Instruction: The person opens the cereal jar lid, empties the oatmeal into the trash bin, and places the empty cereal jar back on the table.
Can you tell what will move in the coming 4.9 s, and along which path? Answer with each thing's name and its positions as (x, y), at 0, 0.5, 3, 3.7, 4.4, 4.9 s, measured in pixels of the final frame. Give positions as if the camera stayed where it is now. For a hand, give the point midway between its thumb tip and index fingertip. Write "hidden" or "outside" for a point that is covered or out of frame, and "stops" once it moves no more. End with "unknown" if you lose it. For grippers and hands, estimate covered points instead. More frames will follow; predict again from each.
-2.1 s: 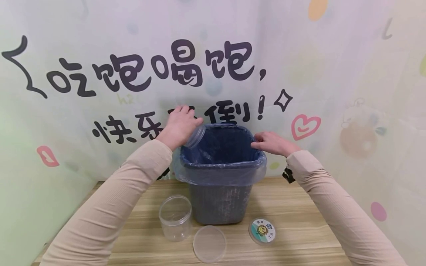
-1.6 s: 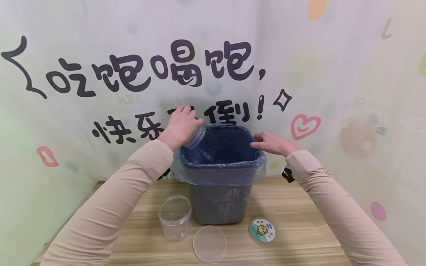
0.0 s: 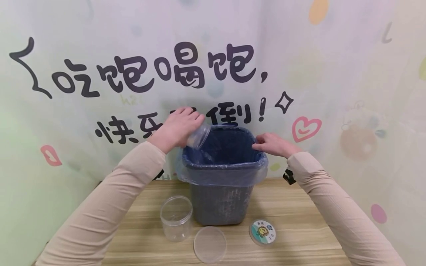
small clear plastic jar: (196, 133) (198, 135) hidden (195, 127) (159, 127) (151, 152)

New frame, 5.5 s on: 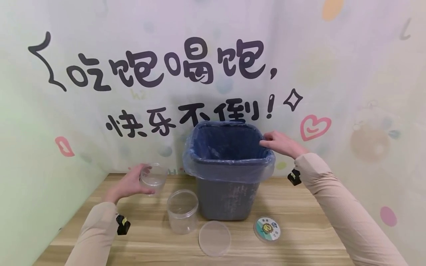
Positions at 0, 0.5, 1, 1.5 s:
small clear plastic jar: (153, 178) (154, 195) (156, 203) (157, 204)
left hand: (153, 179) (154, 194) (156, 201) (152, 205)

